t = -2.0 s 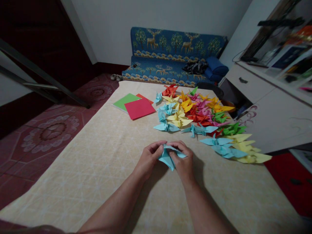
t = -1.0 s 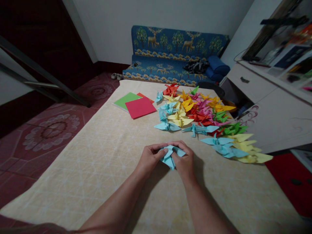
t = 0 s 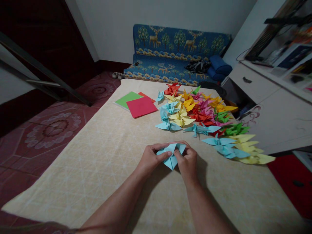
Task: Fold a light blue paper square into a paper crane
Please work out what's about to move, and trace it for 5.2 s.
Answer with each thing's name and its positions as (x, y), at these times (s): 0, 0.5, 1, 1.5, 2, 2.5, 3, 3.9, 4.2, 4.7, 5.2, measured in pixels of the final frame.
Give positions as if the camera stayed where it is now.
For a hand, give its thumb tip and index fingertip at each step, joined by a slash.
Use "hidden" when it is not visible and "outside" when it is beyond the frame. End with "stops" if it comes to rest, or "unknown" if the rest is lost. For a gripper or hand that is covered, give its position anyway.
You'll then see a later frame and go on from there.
light blue folded origami paper: (172, 155) (172, 155) (171, 157) (171, 155) (171, 154) (169, 155) (172, 160) (164, 149) (166, 152) stops
left hand: (172, 152)/(172, 146) (171, 151)/(172, 144) (173, 152)/(174, 148) (170, 148)/(172, 149) (170, 148)/(172, 147) (170, 148)/(172, 148) (173, 151)/(172, 157) (163, 143)/(162, 140) (167, 146)/(164, 143) stops
right hand: (175, 149)/(171, 146) (173, 152)/(170, 144) (172, 152)/(170, 146) (176, 146)/(176, 144) (181, 144)/(177, 142) (171, 145)/(174, 143) (177, 143)/(178, 153) (169, 148)/(171, 144) (170, 146)/(173, 144) (173, 147)/(173, 148) (175, 148)/(173, 145)

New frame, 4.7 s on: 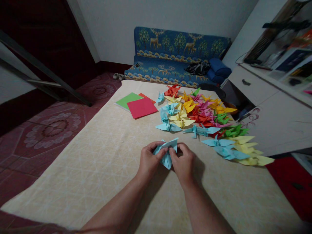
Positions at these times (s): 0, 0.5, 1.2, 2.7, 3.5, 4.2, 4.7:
left hand: (168, 148)/(166, 144) (167, 148)/(166, 143) (168, 150)/(168, 142) (167, 147)/(164, 141) (168, 146)/(169, 146) (166, 145)/(168, 154) (166, 146)/(165, 147)

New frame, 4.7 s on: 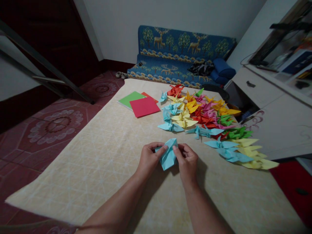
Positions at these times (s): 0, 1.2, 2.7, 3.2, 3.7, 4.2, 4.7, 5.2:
light blue folded origami paper: (168, 155) (171, 154) (172, 161) (175, 162) (166, 152) stops
left hand: (168, 146)/(167, 147) (170, 147)/(173, 153) (171, 149)/(169, 160) (173, 154)/(172, 157) (167, 146)/(163, 148) (169, 147)/(168, 146) (167, 145)/(168, 143) (169, 146)/(166, 148)
right hand: (174, 147)/(174, 148) (171, 150)/(174, 148) (173, 147)/(174, 151) (187, 144)/(177, 149) (174, 147)/(171, 146) (171, 148)/(169, 147) stops

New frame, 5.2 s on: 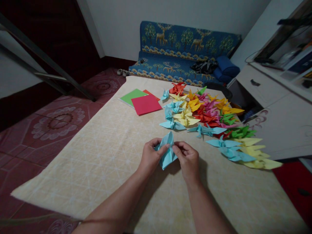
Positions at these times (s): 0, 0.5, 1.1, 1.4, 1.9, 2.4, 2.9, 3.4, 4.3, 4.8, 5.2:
light blue folded origami paper: (168, 151) (168, 153) (167, 153) (168, 154) (168, 157) (170, 158) (172, 161) (163, 147) stops
left hand: (171, 144)/(168, 146) (170, 143)/(171, 146) (170, 144)/(167, 151) (174, 147)/(171, 150) (175, 150)/(171, 154) (175, 152)/(172, 156) (177, 156)/(174, 157) (163, 141)/(161, 139) (163, 141)/(158, 138) (165, 141)/(159, 138) (167, 144)/(161, 140)
right hand: (173, 147)/(173, 146) (174, 146)/(174, 146) (173, 147)/(175, 152) (175, 146)/(175, 151) (174, 146)/(173, 149) (176, 144)/(177, 143) (187, 142)/(179, 147) (170, 147)/(171, 147) (169, 150)/(170, 152) (170, 152)/(168, 152) (169, 153)/(167, 154)

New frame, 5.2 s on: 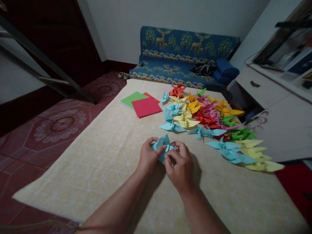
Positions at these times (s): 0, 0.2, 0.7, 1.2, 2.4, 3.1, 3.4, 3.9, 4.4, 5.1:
light blue folded origami paper: (163, 148) (166, 153) (169, 157) (171, 157) (172, 160) (173, 160) (173, 159) (173, 160) (173, 165) (169, 155)
left hand: (167, 146)/(160, 142) (170, 146)/(166, 146) (170, 146)/(171, 153) (170, 146)/(172, 154) (177, 153)/(177, 154) (177, 155)/(177, 158) (176, 154)/(176, 161) (175, 151)/(175, 160) (175, 153)/(170, 166) (171, 147)/(169, 149)
right hand: (169, 155)/(167, 156) (174, 149)/(176, 145) (173, 151)/(173, 146) (171, 153)/(173, 144) (173, 153)/(173, 151) (176, 154)/(173, 151) (175, 153)/(174, 151) (174, 151)/(173, 148) (177, 148)/(175, 152) (176, 147)/(175, 148)

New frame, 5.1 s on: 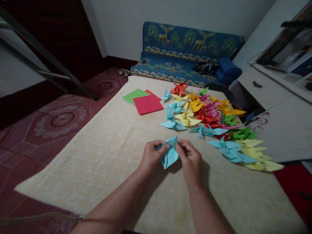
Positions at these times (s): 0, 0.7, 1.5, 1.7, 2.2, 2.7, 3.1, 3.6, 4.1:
left hand: (172, 145)/(170, 147) (171, 151)/(172, 149) (166, 142)/(166, 146) (169, 143)/(166, 142) (169, 144)/(168, 148) (164, 141)/(165, 144) (169, 147)/(170, 142) (169, 149)/(169, 149) (165, 152)/(170, 148)
right hand: (178, 145)/(176, 145) (177, 151)/(174, 150) (181, 152)/(177, 149) (182, 153)/(176, 151) (177, 153)/(174, 150) (179, 154)/(174, 152) (181, 149)/(176, 147) (178, 151)/(175, 149) (177, 154)/(175, 150)

